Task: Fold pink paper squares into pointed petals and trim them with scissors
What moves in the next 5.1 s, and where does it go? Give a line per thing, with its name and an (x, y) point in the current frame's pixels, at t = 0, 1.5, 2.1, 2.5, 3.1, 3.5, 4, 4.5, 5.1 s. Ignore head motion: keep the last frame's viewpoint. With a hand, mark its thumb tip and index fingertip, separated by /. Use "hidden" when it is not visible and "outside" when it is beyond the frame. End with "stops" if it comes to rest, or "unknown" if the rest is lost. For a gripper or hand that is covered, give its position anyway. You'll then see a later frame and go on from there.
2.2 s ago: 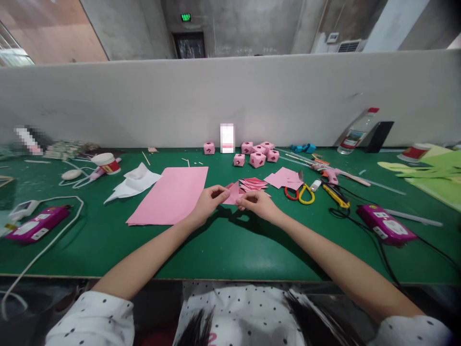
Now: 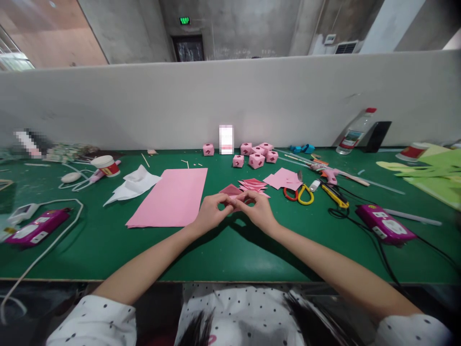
right hand: (232, 200)/(234, 202) (238, 198)/(232, 200) (235, 203)/(236, 203) (238, 201)/(236, 202) (243, 197)/(237, 196) (247, 195)/(245, 196) (244, 201)/(242, 201) (240, 206)/(238, 207) (239, 207)/(237, 208)

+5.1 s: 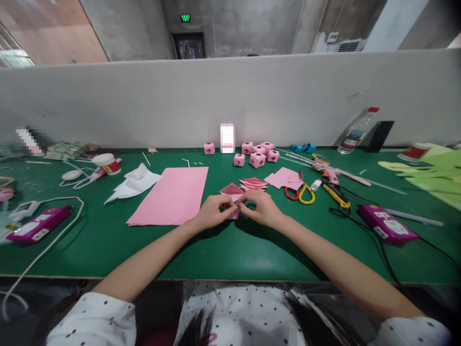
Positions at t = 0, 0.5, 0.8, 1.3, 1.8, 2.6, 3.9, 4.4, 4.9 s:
folded pink paper piece: (235, 206) (234, 206) (236, 202) (237, 204) (239, 204) (242, 207) (245, 212) (241, 209) (238, 204)
left hand: (236, 208)/(233, 213) (236, 207)/(234, 212) (235, 201)/(233, 203) (237, 203)/(233, 206) (239, 204)/(236, 208) (241, 208)/(238, 211) (246, 215)/(236, 218) (243, 212)/(237, 215) (238, 204)/(233, 209)
right hand: (240, 206)/(238, 207) (240, 206)/(237, 207) (243, 202)/(241, 204) (236, 202)/(237, 203) (238, 197)/(237, 199) (239, 198)/(242, 201) (243, 197)/(249, 201) (247, 192)/(251, 195) (238, 197)/(239, 200)

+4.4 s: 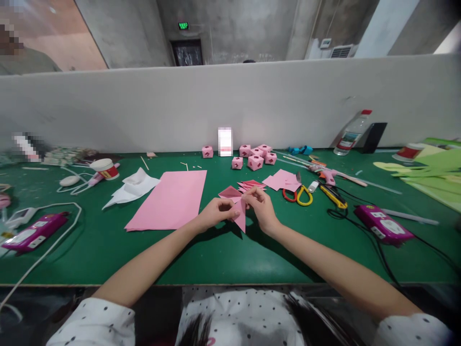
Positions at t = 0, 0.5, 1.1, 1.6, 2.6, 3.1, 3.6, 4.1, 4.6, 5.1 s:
folded pink paper piece: (240, 211) (236, 207) (232, 201) (231, 198) (234, 199) stops
folded pink paper piece: hidden hidden hidden hidden hidden hidden hidden (261, 178) (261, 181) (254, 189)
left hand: (241, 215)/(235, 218) (237, 207)/(232, 212) (233, 204)/(234, 204) (223, 198)/(222, 202) (231, 206)/(229, 210) (229, 204)/(229, 207) (229, 204)/(227, 208) (219, 193)/(221, 193) (226, 200)/(232, 195) (227, 204)/(233, 201)
right hand: (245, 194)/(249, 198) (236, 200)/(237, 203) (237, 206)/(236, 207) (237, 206)/(238, 209) (246, 195)/(246, 198) (245, 194)/(244, 191) (237, 206)/(236, 208) (265, 177)/(264, 174) (269, 178)/(266, 176) (261, 188)/(258, 184)

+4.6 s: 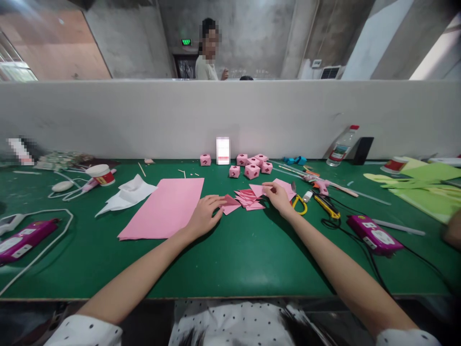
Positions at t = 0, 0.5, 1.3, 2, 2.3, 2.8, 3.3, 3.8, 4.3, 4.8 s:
folded pink paper piece: (258, 190) (251, 198) (250, 197) (232, 207) (230, 204) (229, 206) (230, 213) (238, 205) stops
left hand: (223, 209)/(229, 204) (223, 213)/(230, 210) (223, 204)/(228, 197) (225, 209)/(228, 197) (227, 210)/(228, 197) (229, 209)/(227, 197) (230, 212)/(230, 199) (233, 216)/(232, 213) (233, 216)/(232, 218) (230, 216)/(232, 219)
right hand: (265, 187)/(262, 186) (257, 197)/(255, 193) (251, 194)/(247, 189) (239, 210)/(233, 208) (235, 213)/(231, 211) (235, 209)/(232, 213) (230, 222)/(227, 214) (238, 204)/(238, 211) (236, 205)/(247, 214) (235, 207)/(245, 214)

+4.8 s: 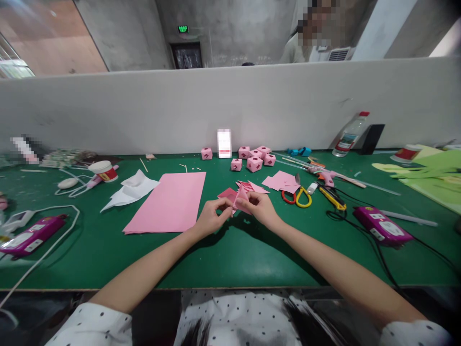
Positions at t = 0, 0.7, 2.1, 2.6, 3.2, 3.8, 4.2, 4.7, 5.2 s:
folded pink paper piece: (241, 200) (239, 201) (231, 208) stops
left hand: (232, 209)/(234, 213) (233, 204)/(231, 211) (239, 205)/(232, 209) (236, 202)/(233, 205) (232, 199)/(231, 202) (230, 197)/(234, 197) (229, 197)/(231, 199) (224, 192)/(230, 194) (234, 205)/(232, 209)
right hand: (237, 200)/(247, 207) (239, 198)/(242, 205) (233, 208)/(234, 212) (233, 209)/(233, 211) (231, 211)/(233, 214) stops

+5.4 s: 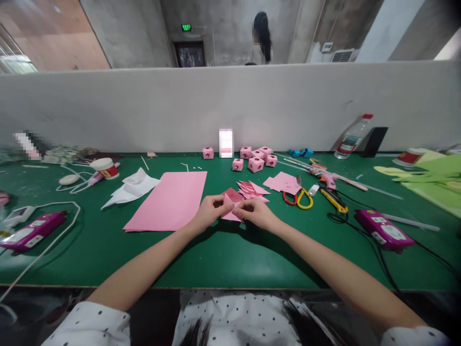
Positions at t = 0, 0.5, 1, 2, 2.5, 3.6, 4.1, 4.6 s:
folded pink paper piece: (231, 209) (229, 204) (225, 201) (222, 200) (223, 199) (233, 200) stops
right hand: (233, 210)/(237, 217) (233, 209)/(239, 217) (236, 205)/(238, 215) (235, 206)/(238, 212) (238, 202)/(236, 209) (243, 201)/(242, 202) (246, 195)/(245, 196) (237, 207)/(236, 209)

